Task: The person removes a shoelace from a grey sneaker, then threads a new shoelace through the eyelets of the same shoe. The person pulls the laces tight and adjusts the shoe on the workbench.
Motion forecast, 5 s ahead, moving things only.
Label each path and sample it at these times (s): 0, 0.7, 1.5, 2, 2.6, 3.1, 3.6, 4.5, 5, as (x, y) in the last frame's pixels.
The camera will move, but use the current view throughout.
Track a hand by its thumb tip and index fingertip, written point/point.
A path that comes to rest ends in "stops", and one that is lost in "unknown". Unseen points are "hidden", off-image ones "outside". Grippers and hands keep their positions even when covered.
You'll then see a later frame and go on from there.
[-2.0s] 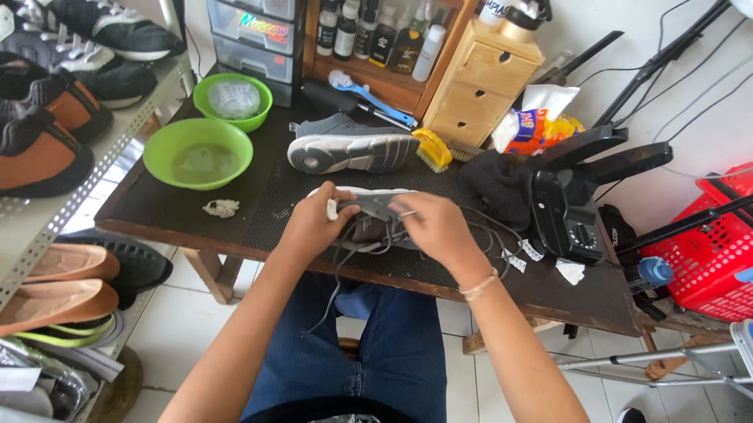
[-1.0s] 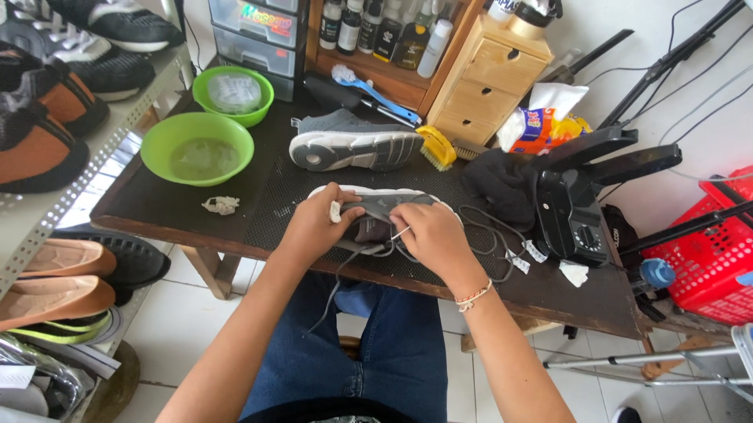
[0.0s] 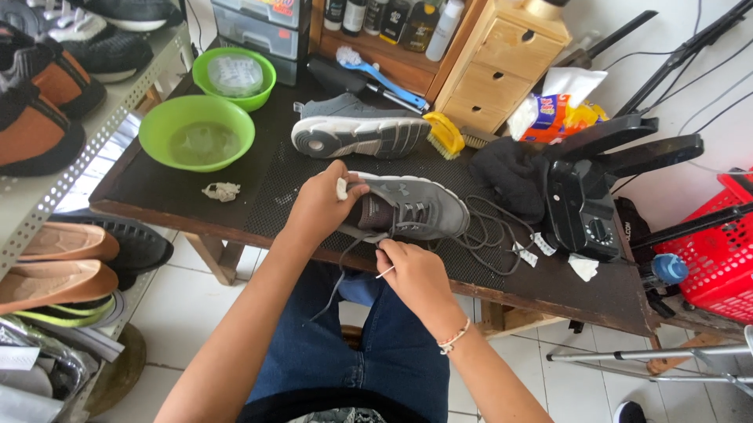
grey shoelace: (386, 236) (391, 234) (401, 230) (400, 230) (416, 257) (400, 231) (402, 260) (382, 236) (388, 230)
white cotton swab: (385, 273) (372, 275) (384, 265) (378, 270) (460, 335) (383, 272) (421, 398) (378, 343) (419, 226)
right hand: (380, 255)/(379, 249) (366, 259)/(373, 265) (379, 251)/(383, 248) (377, 254)/(384, 249) (440, 321)/(438, 324) (376, 254)/(386, 261) (410, 393)/(410, 402) (343, 329)/(351, 336) (402, 227)/(405, 225)

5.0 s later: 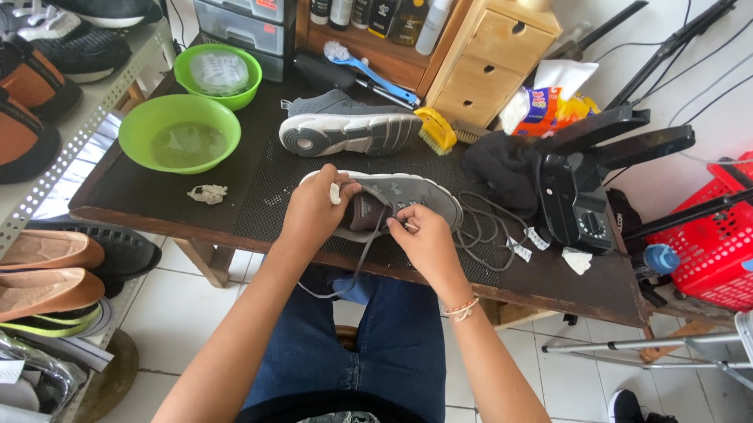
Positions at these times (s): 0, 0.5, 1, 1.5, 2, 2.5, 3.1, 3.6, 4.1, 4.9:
grey shoelace: (379, 229) (378, 221) (381, 224) (384, 227) (395, 216) (394, 224) (410, 212) (389, 224) (426, 206) (415, 225)
white cotton swab: (411, 224) (406, 213) (406, 211) (408, 209) (435, 193) (427, 204) (475, 179) (409, 211) (494, 200) (425, 186)
right hand: (393, 226)/(396, 223) (407, 203)/(415, 210) (401, 205)/(406, 201) (403, 206)/(398, 200) (428, 200)/(431, 191) (419, 207)/(421, 197) (467, 184)/(471, 178) (405, 205)/(405, 201) (486, 201)/(491, 201) (428, 175)/(425, 174)

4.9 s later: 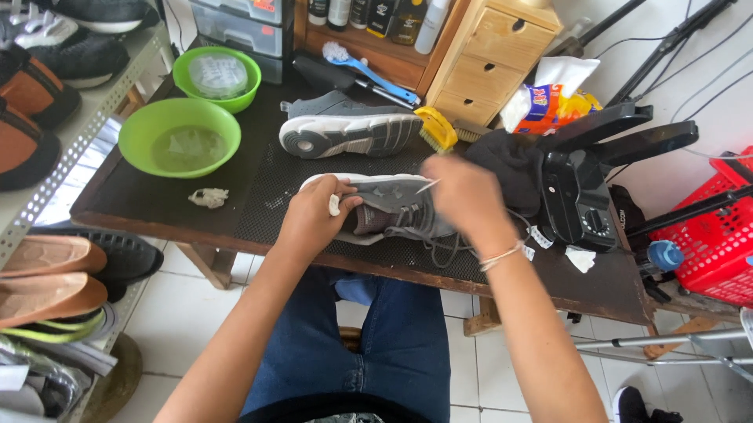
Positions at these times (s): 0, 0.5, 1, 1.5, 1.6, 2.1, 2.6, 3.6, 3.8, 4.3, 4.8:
grey shoelace: (418, 227) (403, 225) (400, 234) (404, 225) (404, 223) (427, 211) (358, 233) (385, 240) (388, 243) (395, 236) (392, 236)
white cotton swab: (427, 187) (414, 252) (413, 274) (399, 260) (403, 254) (509, 197) (373, 287) (403, 226) (402, 247) (442, 229) (416, 243)
right hand: (429, 176)/(427, 175) (408, 242)/(405, 234) (403, 263)/(403, 265) (389, 258)/(401, 256) (392, 252)/(407, 246) (498, 196)/(495, 191) (346, 284)/(338, 272) (404, 246)/(401, 243) (410, 251)/(407, 251) (433, 227)/(433, 240) (403, 234)/(400, 252)

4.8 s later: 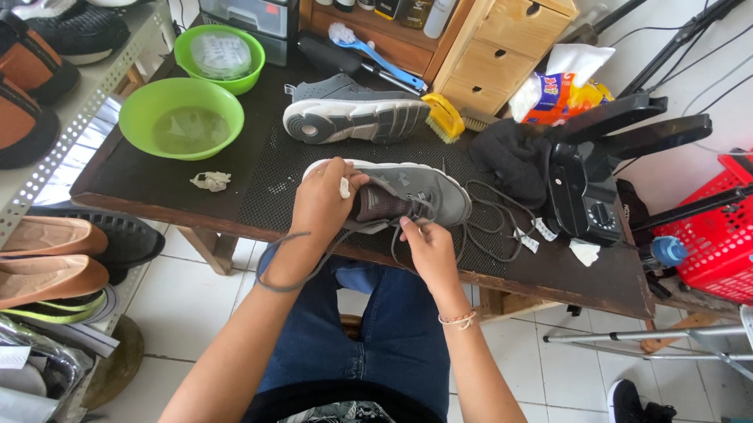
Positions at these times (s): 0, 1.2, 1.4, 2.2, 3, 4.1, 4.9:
grey shoelace: (395, 224) (409, 223) (409, 220) (421, 234) (433, 239) (442, 233) (421, 251)
white cotton swab: (420, 231) (405, 257) (406, 253) (465, 283) (499, 288) (537, 271) hidden
right hand: (407, 223)/(403, 240) (398, 240)/(399, 247) (395, 236)/(404, 240) (451, 277)/(454, 286) (484, 278)/(486, 291) (553, 253)/(503, 248) (468, 334)/(459, 338)

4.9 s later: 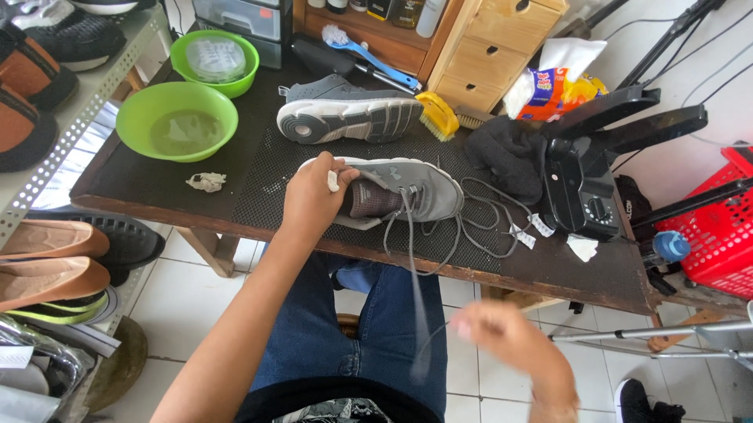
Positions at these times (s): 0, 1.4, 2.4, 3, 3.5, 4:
grey shoelace: (413, 247) (396, 218) (419, 214) (395, 208) (433, 216) (410, 212)
white cotton swab: hidden (447, 188) (495, 210) (419, 206) (427, 201) (435, 196)
right hand: (459, 328)/(451, 333) (431, 198)/(434, 196) (467, 218)/(469, 221) (414, 207)/(410, 203) (532, 212)/(511, 211) (429, 196)/(420, 175)

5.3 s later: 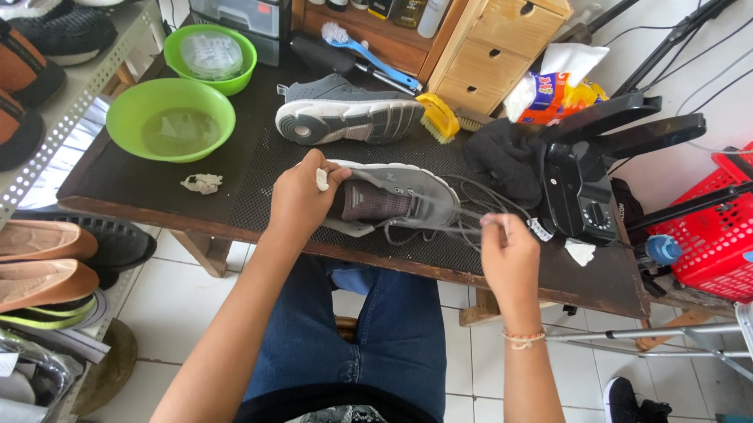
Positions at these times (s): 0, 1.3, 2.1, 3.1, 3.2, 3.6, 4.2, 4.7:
grey shoelace: (433, 220) (422, 248) (409, 228) (415, 215) (421, 209) (460, 212) (432, 239) (408, 234)
white cotton swab: (507, 228) (516, 278) (439, 198) (497, 191) (510, 194) (599, 241) (495, 243) (429, 200)
right hand: (486, 226)/(480, 223) (502, 282)/(487, 287) (427, 208)/(429, 212) (477, 193)/(479, 197) (494, 193)/(490, 191) (606, 238)/(598, 235) (477, 246)/(479, 260) (406, 212)/(417, 205)

